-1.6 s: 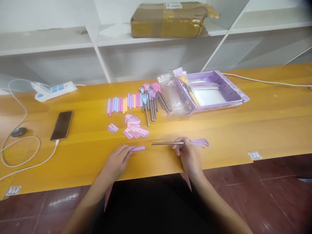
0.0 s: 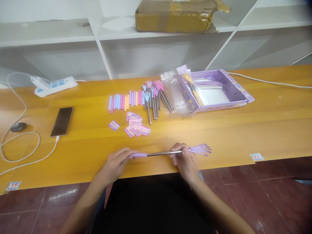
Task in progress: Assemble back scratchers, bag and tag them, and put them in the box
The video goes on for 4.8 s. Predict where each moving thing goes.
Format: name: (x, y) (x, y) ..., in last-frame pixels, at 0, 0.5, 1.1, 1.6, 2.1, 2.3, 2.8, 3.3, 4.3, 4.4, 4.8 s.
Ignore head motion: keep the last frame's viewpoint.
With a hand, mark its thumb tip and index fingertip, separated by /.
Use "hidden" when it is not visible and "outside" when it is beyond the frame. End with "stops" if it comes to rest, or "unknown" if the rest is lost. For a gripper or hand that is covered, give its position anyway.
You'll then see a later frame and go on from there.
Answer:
purple claw back scratcher with telescopic metal rod: (177, 152) (176, 149) (171, 146) (163, 153) (157, 156) (155, 154) (151, 160) (148, 163) (169, 151) (166, 151) (162, 148)
purple handle sleeve: (137, 155) (137, 154) (136, 151) (139, 156) (138, 156) (139, 155) (137, 163) (134, 164) (95, 160) (94, 160) (103, 157)
left hand: (130, 157)/(138, 153) (129, 157)/(137, 153) (130, 153)/(136, 149) (134, 158)/(140, 154) (134, 159)/(140, 155) (138, 158)/(140, 155) (141, 166)/(146, 160) (142, 164)/(141, 162) (98, 163)/(101, 158) (96, 163)/(99, 158) (106, 160)/(109, 156)
right hand: (184, 148)/(173, 151) (182, 146)/(172, 149) (185, 142)/(186, 141) (172, 152)/(172, 152) (164, 156)/(164, 155) (163, 154)/(162, 152) (159, 162)/(155, 161) (160, 164)/(156, 163) (234, 143)/(231, 141) (231, 143)/(229, 143) (214, 143)/(212, 143)

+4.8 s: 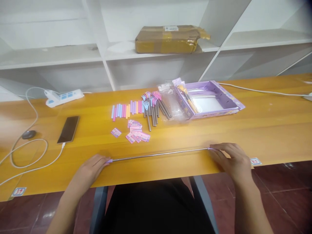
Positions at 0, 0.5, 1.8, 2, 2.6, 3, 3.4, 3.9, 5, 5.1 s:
purple claw back scratcher with telescopic metal rod: (162, 153) (148, 166) (153, 153) (155, 152) (153, 151) (160, 152) stops
purple handle sleeve: (106, 162) (136, 166) (109, 158) (87, 159) (83, 158) (88, 156) (85, 162) (86, 155) (83, 157) (83, 158)
left hand: (108, 165)/(111, 161) (139, 168)/(141, 168) (110, 157)/(109, 157) (92, 159)/(92, 158) (84, 160)/(87, 155) (89, 158)/(93, 153) (87, 161)/(94, 155) (86, 161)/(91, 158) (88, 158)/(90, 156) (87, 157)/(90, 155)
right hand: (211, 148)/(210, 148) (155, 165)/(154, 168) (197, 149)/(190, 149) (218, 146)/(215, 146) (220, 147)/(217, 146) (220, 149)/(217, 148) (223, 148)/(219, 148) stops

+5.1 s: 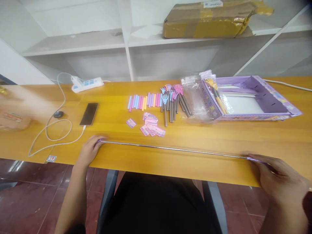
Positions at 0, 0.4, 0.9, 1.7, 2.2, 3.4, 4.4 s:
purple claw back scratcher with telescopic metal rod: (175, 149) (176, 149) (180, 151) (165, 153) (162, 153) (172, 143) (177, 141)
purple handle sleeve: (99, 141) (100, 141) (102, 147) (150, 153) hidden (112, 139) (113, 143)
left hand: (103, 141)/(105, 139) (104, 141)/(106, 141) (107, 148)/(106, 146) (155, 157)/(152, 152) (154, 155)/(152, 152) (115, 139)/(116, 137) (115, 144)/(118, 141)
right hand: (253, 158)/(249, 158) (254, 158)/(248, 157) (258, 156)/(255, 156) (175, 154)/(166, 151) (170, 154)/(166, 153) (237, 150)/(234, 148) (249, 147)/(264, 139)

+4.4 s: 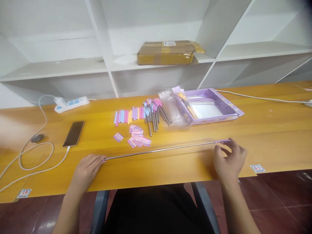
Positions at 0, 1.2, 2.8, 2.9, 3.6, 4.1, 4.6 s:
purple claw back scratcher with telescopic metal rod: (162, 150) (140, 157) (140, 156) (135, 156) (145, 162) (154, 169) (152, 165)
purple handle sleeve: (101, 161) (131, 162) (135, 169) (137, 169) (151, 170) (162, 171) (160, 167)
clear plastic bag: hidden (169, 110) (120, 160) (130, 162) (142, 163) (118, 156) (122, 155)
left hand: (103, 162)/(107, 158) (133, 161)/(134, 159) (141, 169)/(145, 168) (140, 167)/(143, 170) (150, 176)/(151, 179) (122, 156)/(123, 158) (126, 157)/(127, 157)
right hand: (218, 146)/(226, 138) (172, 119)/(173, 121) (148, 164)/(145, 164) (149, 160)/(147, 161) (148, 159)/(147, 161) (159, 171)/(154, 168) (157, 167)/(152, 164)

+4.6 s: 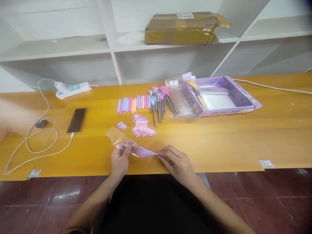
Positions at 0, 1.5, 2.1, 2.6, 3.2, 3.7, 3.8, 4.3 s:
purple claw back scratcher with telescopic metal rod: (156, 154) (138, 147) (134, 148) (136, 142) (130, 139) (131, 138) (132, 138) (139, 142)
purple handle sleeve: (164, 157) (151, 153) (145, 157) (144, 154) (136, 146) (138, 148) (139, 147) (146, 154)
clear plastic bag: (126, 143) (121, 140) (125, 139) (132, 138) (129, 138) (129, 135) (129, 134) (136, 138)
left hand: (130, 145)/(131, 145) (131, 143)/(131, 144) (144, 153)/(146, 154) (150, 160)/(152, 159) (141, 150)/(142, 148) (145, 152)/(145, 152) (147, 154)/(146, 153) (145, 156)/(149, 155)
right hand: (160, 157)/(156, 153) (159, 160)/(157, 157) (151, 168)/(155, 153) (151, 164)/(151, 152) (154, 174)/(151, 153) (157, 164)/(155, 163) (156, 162)/(155, 161) (153, 158)/(152, 158)

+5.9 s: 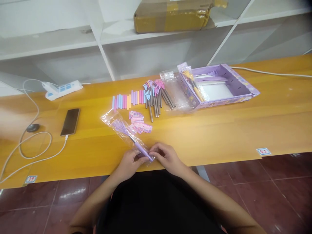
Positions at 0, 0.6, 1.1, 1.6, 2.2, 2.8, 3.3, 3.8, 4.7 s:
purple claw back scratcher with telescopic metal rod: (134, 141) (137, 142) (146, 164) (143, 162) (145, 162) (144, 162) (146, 161) stops
purple handle sleeve: (144, 151) (144, 153) (150, 178) (148, 174) (149, 175) (149, 176) (152, 175) stops
clear plastic bag: (129, 136) (133, 137) (144, 159) (142, 159) (144, 159) (143, 161) (146, 160) stops
pink paper tag: hidden hidden hidden (143, 129) (143, 129) (135, 128) (140, 126) (139, 126) (137, 129)
left hand: (149, 157)/(150, 156) (148, 159)/(150, 163) (138, 148)/(135, 136) (131, 130)/(131, 128) (131, 131)/(133, 132) (129, 131)/(127, 129) (130, 132)/(133, 127) (127, 132)/(131, 126) (127, 134)/(132, 125)
right hand: (150, 152)/(151, 154) (151, 154)/(150, 156) (143, 167)/(146, 167) (149, 135)/(145, 129) (147, 128)/(149, 127) (142, 133)/(139, 132) (145, 125)/(146, 123) (145, 125)/(142, 123) (144, 131)/(137, 128)

